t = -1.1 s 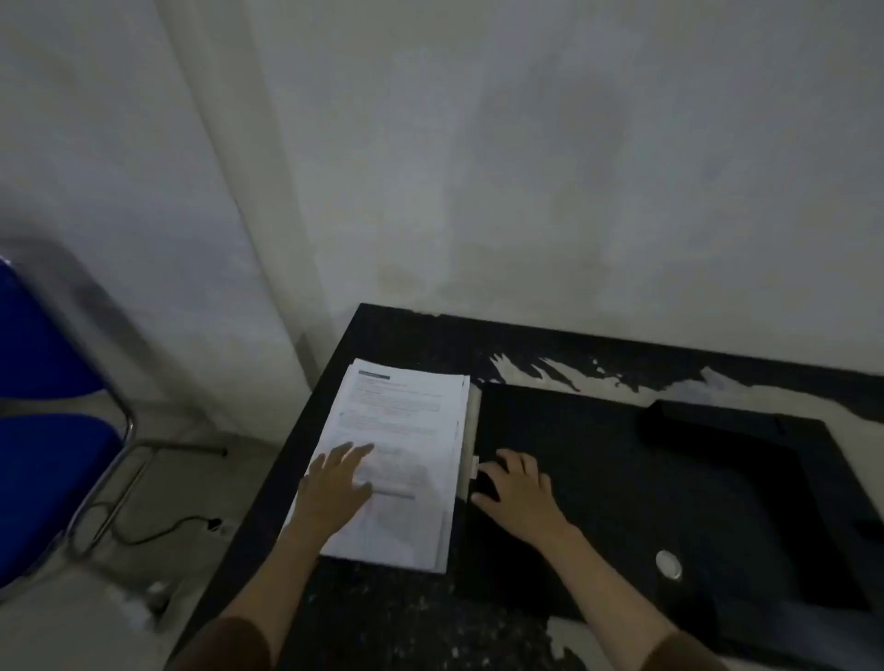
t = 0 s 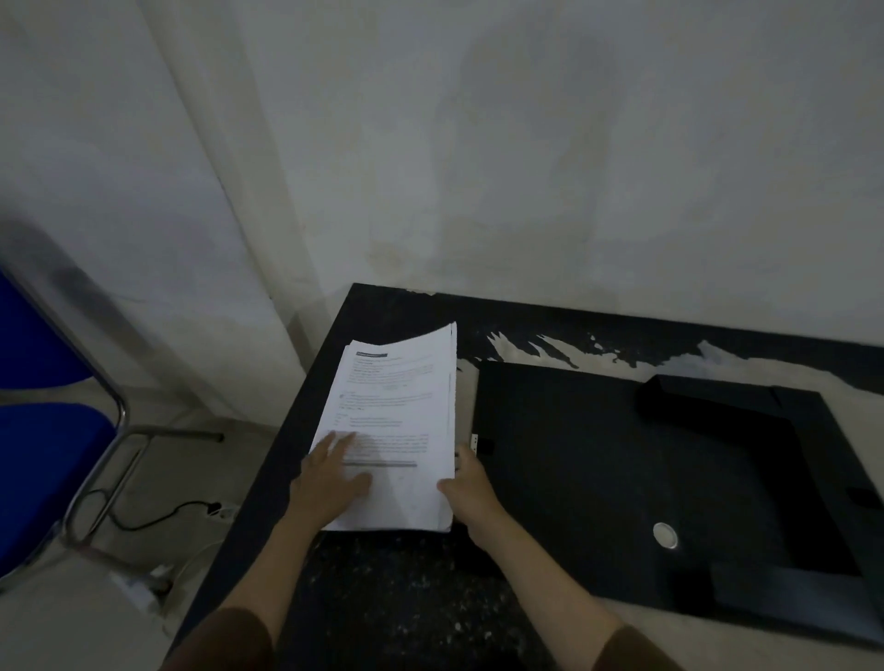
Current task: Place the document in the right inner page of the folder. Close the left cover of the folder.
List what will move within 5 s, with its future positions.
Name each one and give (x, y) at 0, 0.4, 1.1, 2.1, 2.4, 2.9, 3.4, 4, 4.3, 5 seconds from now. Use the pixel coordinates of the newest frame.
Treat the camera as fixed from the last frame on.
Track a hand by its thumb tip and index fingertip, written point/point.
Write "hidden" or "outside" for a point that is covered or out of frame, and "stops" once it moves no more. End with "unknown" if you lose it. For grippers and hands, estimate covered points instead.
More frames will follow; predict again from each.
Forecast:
stack of printed white papers: (391, 429) (511, 447) (616, 485) (747, 491) (764, 492) (760, 489) (766, 488) (766, 488) (766, 488) hidden
black box folder: (670, 481) (670, 481) (670, 481) (670, 481) (670, 481) (670, 481) (670, 481) (670, 481) (690, 494) (774, 490)
left hand: (364, 470)/(346, 430) (447, 468)/(438, 422) (561, 487)/(551, 431) (687, 511)/(673, 454) (708, 517)/(702, 462) (729, 556)/(706, 515) (588, 519)/(590, 476) (502, 518)/(482, 472) (487, 486)/(482, 443) (766, 490)/(787, 444)
right hand: (448, 486)/(437, 447) (595, 514)/(580, 481) (755, 556)/(755, 542) (762, 559)/(736, 575) (763, 558)/(738, 579) (749, 563)/(734, 583) (668, 556)/(664, 504) (575, 592)/(572, 517) (586, 582)/(575, 521) outside/(863, 432)

